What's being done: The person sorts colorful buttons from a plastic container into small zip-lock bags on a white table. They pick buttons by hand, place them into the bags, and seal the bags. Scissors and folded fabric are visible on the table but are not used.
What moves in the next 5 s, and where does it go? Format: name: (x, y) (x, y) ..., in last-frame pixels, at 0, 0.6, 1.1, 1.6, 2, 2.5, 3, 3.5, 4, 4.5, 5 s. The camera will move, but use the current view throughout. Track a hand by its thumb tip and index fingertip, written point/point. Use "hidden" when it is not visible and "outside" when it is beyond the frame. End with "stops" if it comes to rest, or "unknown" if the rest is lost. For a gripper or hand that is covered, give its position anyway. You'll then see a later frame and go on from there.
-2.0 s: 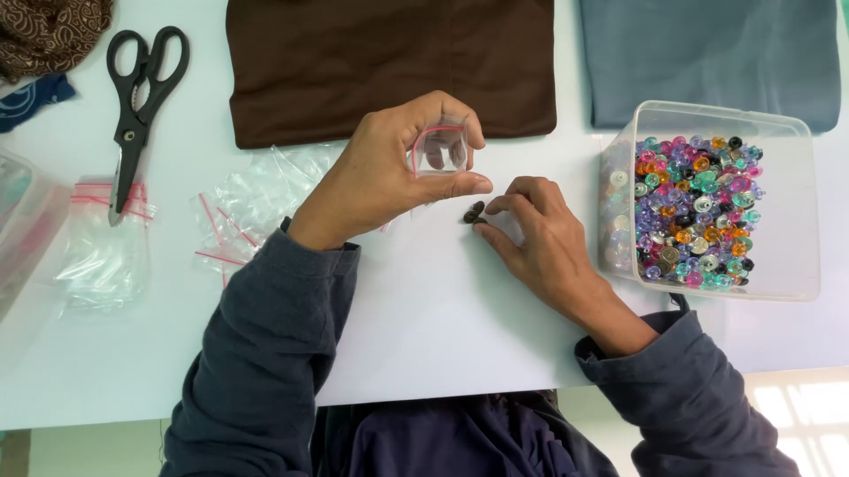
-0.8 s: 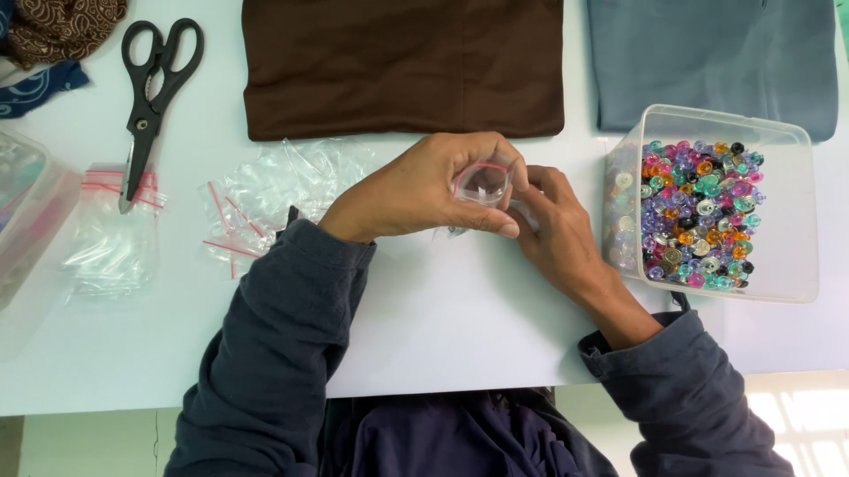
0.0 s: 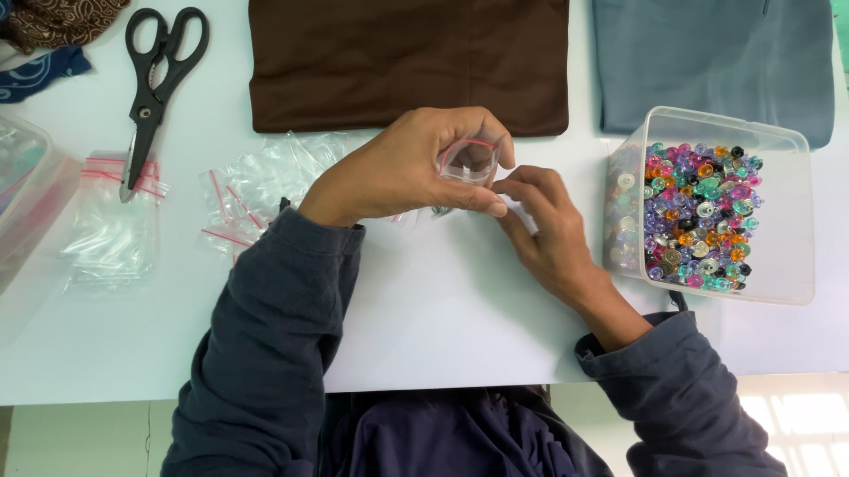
small clear zip-lock bag with red seal: (466, 164) (496, 209) (505, 221) (509, 207) (511, 205) (514, 184) (532, 168) (531, 161) (527, 163) (536, 178) (531, 173)
left hand: (507, 219)/(507, 173) (516, 258)/(521, 217) (525, 270)/(533, 242) (514, 196)/(516, 136) (494, 242)/(504, 186) (503, 208)/(493, 205) (500, 195)/(505, 188) (512, 198)/(513, 179) (515, 197)/(519, 180) (518, 184)/(524, 177) (513, 175)/(520, 173)
right hand: (497, 201)/(497, 187) (536, 205)/(551, 184) (515, 230)/(514, 219) (515, 208)/(527, 203) (528, 205)/(537, 195) (504, 203)/(510, 180) (512, 205)/(519, 184) (519, 197)/(529, 148) (520, 200)/(535, 149) (530, 190)/(540, 157) (517, 196)/(523, 202)

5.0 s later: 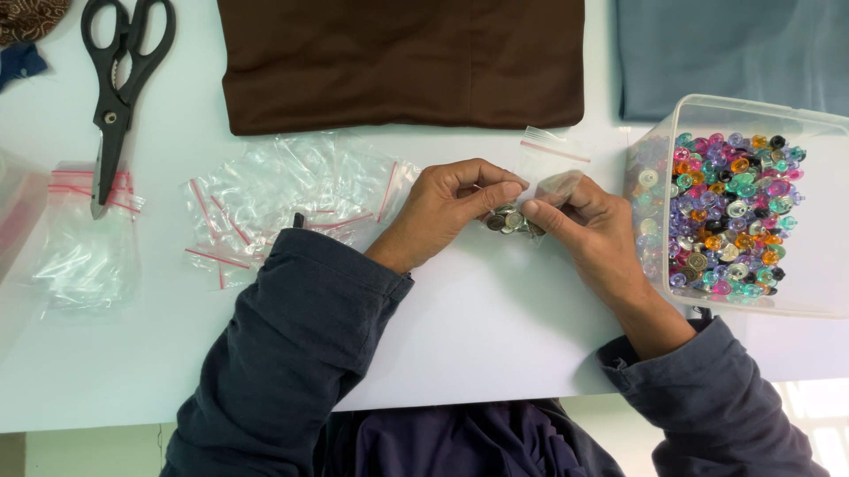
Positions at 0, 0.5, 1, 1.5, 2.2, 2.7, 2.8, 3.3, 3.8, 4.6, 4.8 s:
small clear zip-lock bag with red seal: (537, 182) (541, 174) (538, 161) (534, 167) (522, 173) (520, 168) (512, 159) (507, 157) (530, 177) (541, 168) (541, 172)
left hand: (516, 188)/(525, 182) (518, 198)/(518, 198) (517, 189)/(519, 188) (519, 200)/(519, 187) (519, 205)/(520, 180) (518, 190)/(516, 193) (512, 181)/(511, 185) (506, 177)/(505, 179) (516, 185)/(518, 181) (523, 203)/(521, 192) (522, 201)/(519, 188)
right hand: (521, 205)/(528, 210) (534, 193)/(532, 194) (525, 207)/(530, 181) (524, 203)/(525, 181) (533, 194)/(531, 190) (526, 200)/(523, 193) (518, 208)/(521, 195) (520, 208)/(522, 210) (531, 198)/(531, 201) (537, 193)/(535, 188) (530, 199)/(533, 191)

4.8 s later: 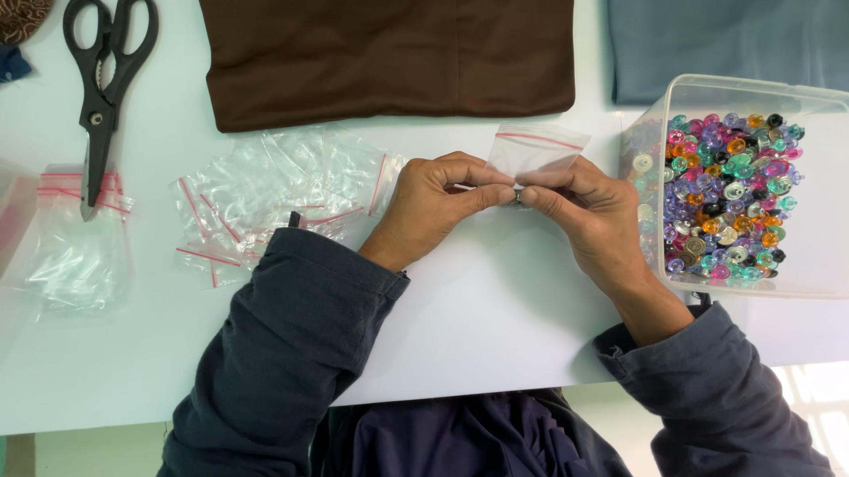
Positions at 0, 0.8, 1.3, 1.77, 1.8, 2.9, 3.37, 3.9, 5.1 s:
small clear zip-lock bag with red seal: (532, 160) (520, 180) (517, 183) (527, 188) (527, 188) (513, 170) (520, 173) (525, 171) (541, 192)
left hand: (513, 190)/(511, 177) (517, 210)/(517, 194) (520, 204)/(514, 198) (523, 216)/(513, 212) (524, 217)/(515, 212) (521, 196)/(516, 185) (518, 191)/(513, 188) (522, 202)/(517, 189) (517, 214)/(525, 161)
right hand: (522, 188)/(525, 180) (536, 179)/(529, 181) (526, 187)/(525, 184) (525, 188)/(525, 180) (522, 191)/(522, 181) (530, 181)/(532, 173) (519, 191)/(522, 183) (516, 191)/(523, 186) (542, 181)/(545, 173)

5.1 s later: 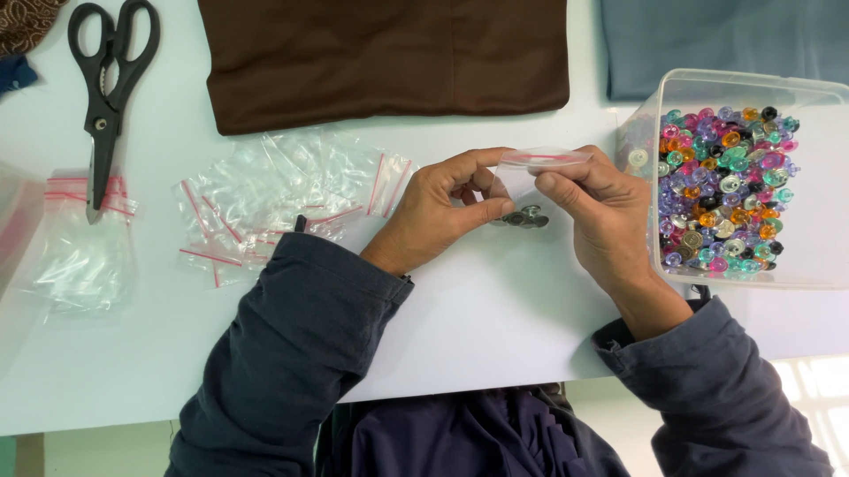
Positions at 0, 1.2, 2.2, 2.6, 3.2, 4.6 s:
small clear zip-lock bag with red seal: (533, 187) (521, 182) (539, 192) (544, 200) (525, 176) (531, 170)
left hand: (511, 208)/(517, 156) (519, 204)/(517, 190) (531, 215)/(530, 211) (536, 222)/(526, 229) (524, 197)/(518, 202) (513, 183)/(511, 182)
right hand: (535, 176)/(537, 167) (527, 186)/(527, 181) (519, 196)/(521, 190) (517, 198)/(521, 187) (525, 186)/(525, 175) (526, 175)/(527, 170)

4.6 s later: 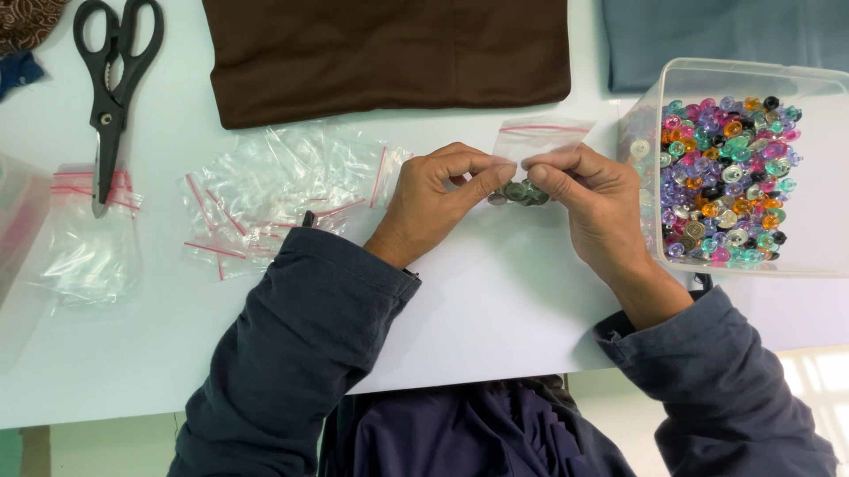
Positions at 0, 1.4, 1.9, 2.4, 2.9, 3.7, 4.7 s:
small clear zip-lock bag with red seal: (532, 162) (537, 174) (540, 176) (531, 188) (510, 161) (510, 157) (524, 191)
left hand: (514, 175)/(512, 175) (522, 188)/(520, 177) (526, 200)/(524, 184) (530, 197)/(525, 190) (512, 174)/(512, 170) (518, 188)/(511, 174) (524, 221)/(528, 162)
right hand: (527, 167)/(527, 163) (535, 166)/(534, 160) (554, 158)/(549, 157) (528, 181)/(530, 177) (511, 190)/(511, 183) (534, 172)/(529, 173) (534, 178)/(536, 172)

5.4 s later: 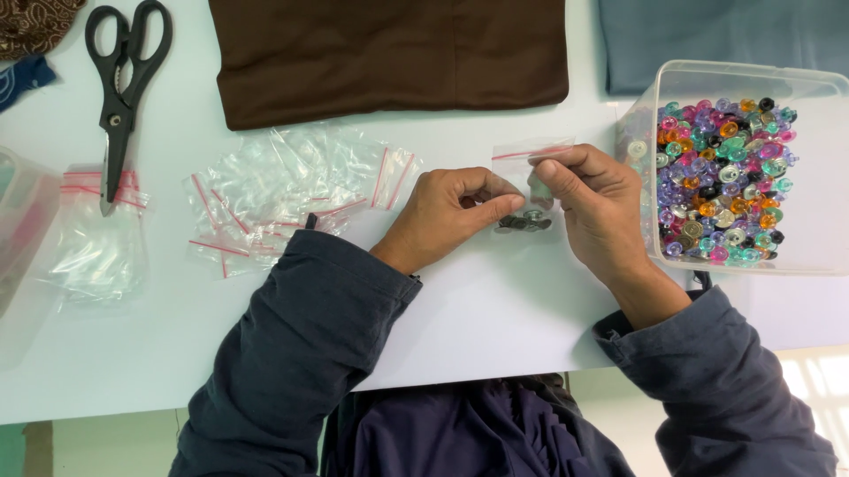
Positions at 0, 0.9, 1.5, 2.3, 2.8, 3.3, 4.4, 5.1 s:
small clear zip-lock bag with red seal: (527, 187) (516, 199) (505, 195) (505, 190) (507, 189) (509, 191) (511, 196) (514, 203)
left hand: (520, 200)/(518, 196) (511, 214)/(494, 212) (494, 172)/(493, 166) (485, 160)/(484, 156) (485, 159)/(483, 158) (488, 160)/(487, 165) (493, 175)/(493, 178) (511, 184)/(511, 180)
right hand: (538, 160)/(533, 161) (513, 173)/(510, 172) (523, 169)/(521, 159) (538, 156)/(533, 156) (538, 155)/(536, 159) (537, 159)/(536, 168) (537, 162)/(535, 174) (517, 179)/(519, 175)

